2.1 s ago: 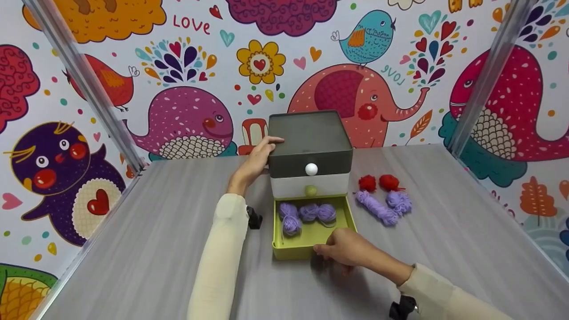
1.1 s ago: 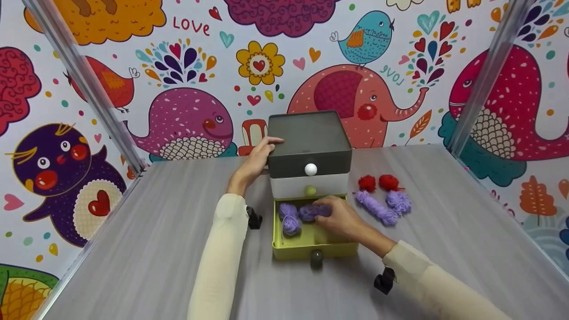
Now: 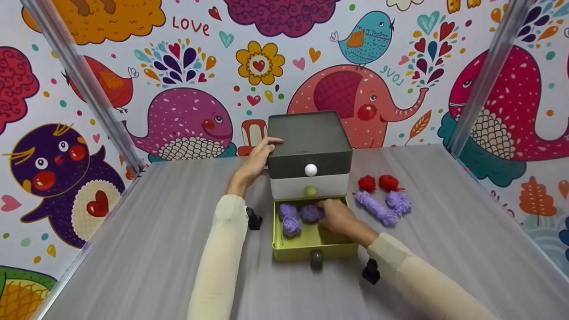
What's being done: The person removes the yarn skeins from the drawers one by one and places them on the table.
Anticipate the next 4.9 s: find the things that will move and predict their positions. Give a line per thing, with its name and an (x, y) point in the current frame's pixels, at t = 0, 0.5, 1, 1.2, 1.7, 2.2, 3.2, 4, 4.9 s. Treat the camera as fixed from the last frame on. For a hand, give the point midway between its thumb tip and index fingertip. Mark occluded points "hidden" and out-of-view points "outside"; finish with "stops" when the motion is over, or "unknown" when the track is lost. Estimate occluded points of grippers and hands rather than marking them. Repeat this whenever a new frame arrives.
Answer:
purple yarn skein: (318, 213) (318, 211) (330, 205) (335, 202) (360, 196) (385, 192) (421, 192) (424, 198) (425, 201)
right hand: (320, 224) (320, 215) (331, 209) (336, 207) (361, 201) (386, 197) (421, 198) (423, 204) (402, 190)

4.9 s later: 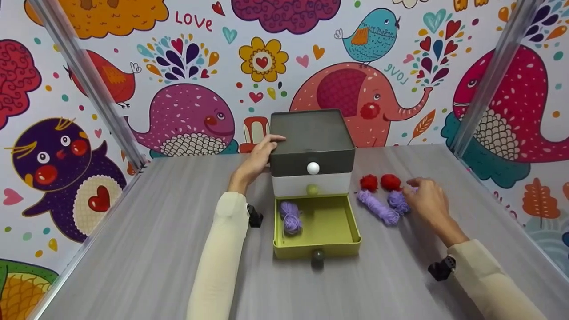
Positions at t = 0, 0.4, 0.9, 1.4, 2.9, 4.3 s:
purple yarn skein: (291, 218) (291, 218) (291, 218) (291, 218) (289, 218) (306, 215)
right hand: (404, 190) (374, 191) (341, 197) (313, 205) (289, 229) (313, 218)

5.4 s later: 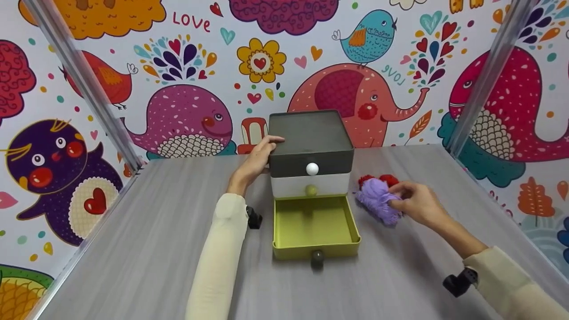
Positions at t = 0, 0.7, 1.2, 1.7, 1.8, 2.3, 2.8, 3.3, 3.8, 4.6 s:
purple yarn skein: (381, 198) (430, 189) (445, 188) (453, 197) stops
right hand: (387, 202) (436, 196) (451, 194) (459, 204) (459, 204) (457, 205) (445, 190) (394, 194) (365, 214) (326, 254)

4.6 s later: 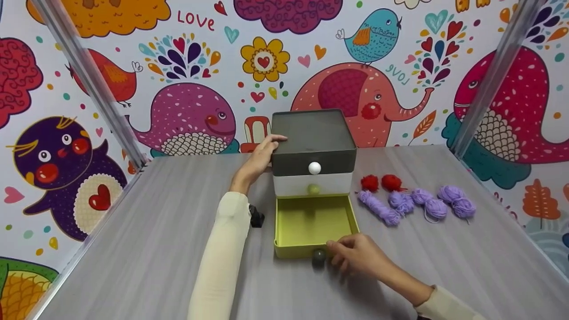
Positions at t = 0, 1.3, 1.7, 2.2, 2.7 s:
green plastic drawer: (317, 228) (317, 218) (316, 211) (314, 203) hidden
right hand: (327, 254) (318, 248) (316, 237) (313, 225) unknown

